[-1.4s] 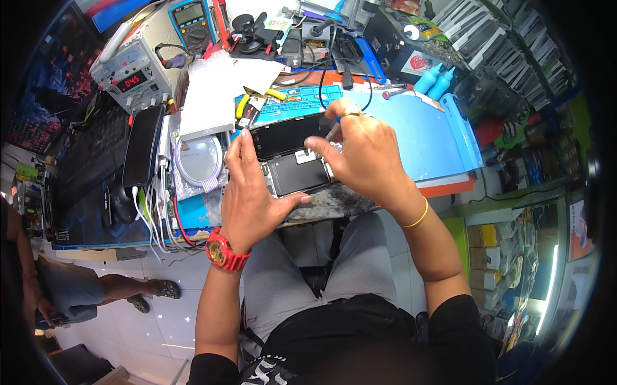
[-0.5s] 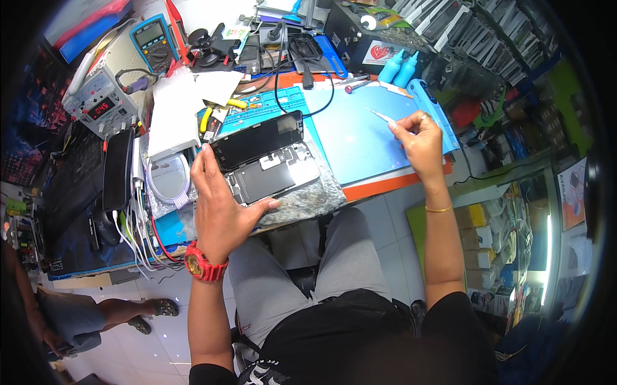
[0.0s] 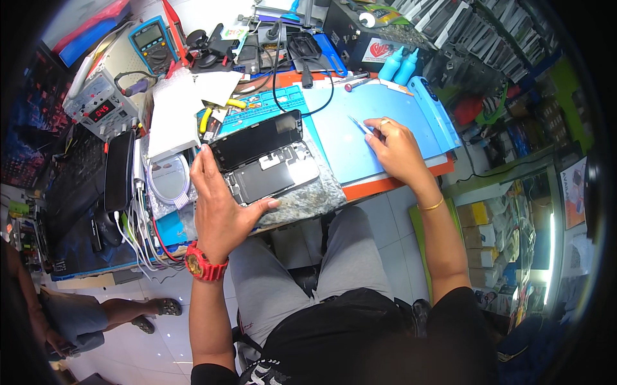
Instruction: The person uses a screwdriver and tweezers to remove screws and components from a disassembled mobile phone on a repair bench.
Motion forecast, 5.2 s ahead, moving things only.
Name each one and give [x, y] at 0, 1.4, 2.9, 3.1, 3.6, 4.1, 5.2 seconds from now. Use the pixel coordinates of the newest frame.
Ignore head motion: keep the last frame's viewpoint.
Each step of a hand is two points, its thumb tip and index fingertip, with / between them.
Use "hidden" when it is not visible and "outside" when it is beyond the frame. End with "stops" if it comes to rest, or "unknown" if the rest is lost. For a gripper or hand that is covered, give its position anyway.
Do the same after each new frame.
blue-capped precision screwdriver: [365, 130] [388, 122] [285, 141] [286, 141] [279, 142] [277, 142] [371, 137]
right hand: [371, 137]/[368, 127] [387, 115]/[396, 96] [274, 147]/[275, 120] [275, 148]/[276, 121] [264, 150]/[271, 126] [268, 154]/[269, 129] [376, 141]/[376, 132]

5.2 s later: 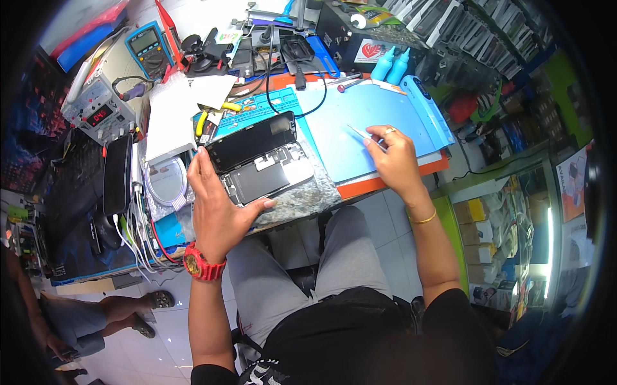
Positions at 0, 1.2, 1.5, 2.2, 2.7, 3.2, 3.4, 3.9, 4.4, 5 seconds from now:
blue-capped precision screwdriver: [364, 136] [360, 136] [380, 134] [290, 130] [287, 128] [272, 138] [273, 139] [281, 133] [371, 122] [356, 121]
right hand: [369, 140]/[369, 131] [373, 143]/[363, 129] [382, 130]/[382, 116] [283, 141]/[284, 105] [280, 139]/[282, 104] [269, 146]/[272, 129] [270, 147]/[272, 128] [277, 144]/[279, 122] [364, 123]/[377, 124] [363, 127]/[359, 119]

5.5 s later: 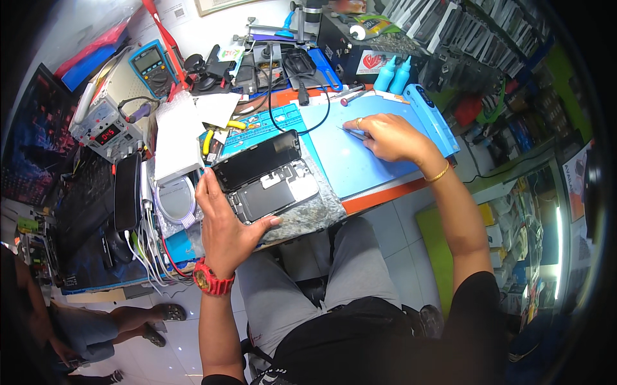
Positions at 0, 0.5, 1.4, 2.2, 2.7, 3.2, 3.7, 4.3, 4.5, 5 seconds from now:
blue-capped precision screwdriver: [359, 135] [360, 136] hidden [423, 133] stops
small straight metal bracket: hidden hidden hidden hidden hidden hidden hidden [409, 132] [392, 139] [338, 133]
right hand: [370, 141]/[348, 126] [375, 141]/[340, 123] [425, 129]/[426, 125] [341, 177]/[343, 170] [289, 185]/[295, 177] [289, 187]/[296, 176] [289, 181]/[295, 172] [415, 137]/[417, 134] [402, 145]/[405, 143] [350, 139]/[357, 135]

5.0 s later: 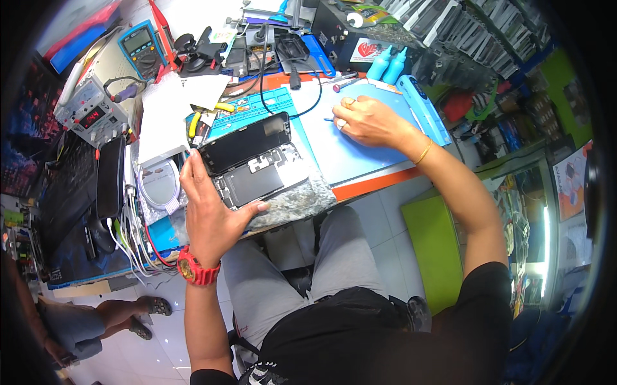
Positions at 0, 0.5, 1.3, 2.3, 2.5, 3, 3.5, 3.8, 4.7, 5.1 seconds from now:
L-shaped metal bracket: hidden hidden hidden hidden [285, 154] [289, 149] [353, 122] [359, 106] [348, 109] [348, 109]
right hand: [341, 126]/[349, 122] [312, 164]/[316, 161] [299, 166]/[301, 161] [297, 168]/[305, 163] [303, 165]/[310, 160] [307, 163]/[306, 157] [365, 128]/[371, 126] [367, 111]/[373, 110] [287, 146]/[285, 142] [285, 146]/[286, 142]

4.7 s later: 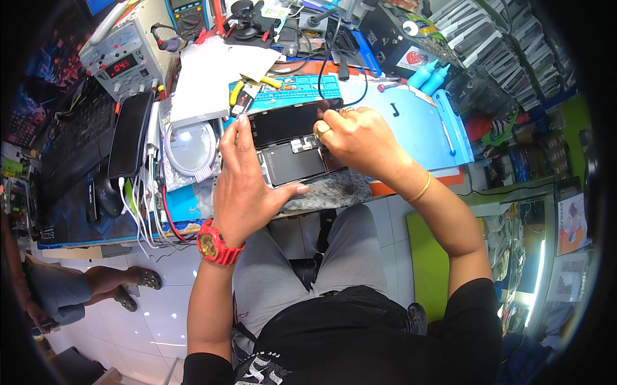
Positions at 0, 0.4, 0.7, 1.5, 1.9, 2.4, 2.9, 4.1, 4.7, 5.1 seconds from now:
right hand: [330, 133]/[329, 129] [327, 133]/[330, 129] [326, 137]/[331, 133] [333, 144]/[333, 138] [341, 136]/[339, 131] [331, 139]/[335, 135] [337, 133]/[342, 131] [314, 151]/[315, 145] [310, 159]/[312, 151] [317, 151]/[310, 142]

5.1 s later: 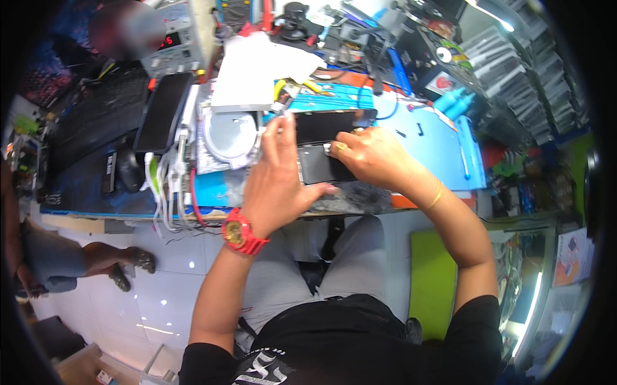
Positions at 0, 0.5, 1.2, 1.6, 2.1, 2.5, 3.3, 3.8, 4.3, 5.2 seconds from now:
right hand: [346, 159]/[341, 151] [346, 154]/[350, 154] [349, 156]/[346, 149] [345, 162]/[341, 155] [336, 165]/[340, 158] [341, 160]/[341, 153] [348, 151]/[351, 154] [348, 150]/[352, 149] [337, 155]/[339, 151] [375, 151]/[381, 146]

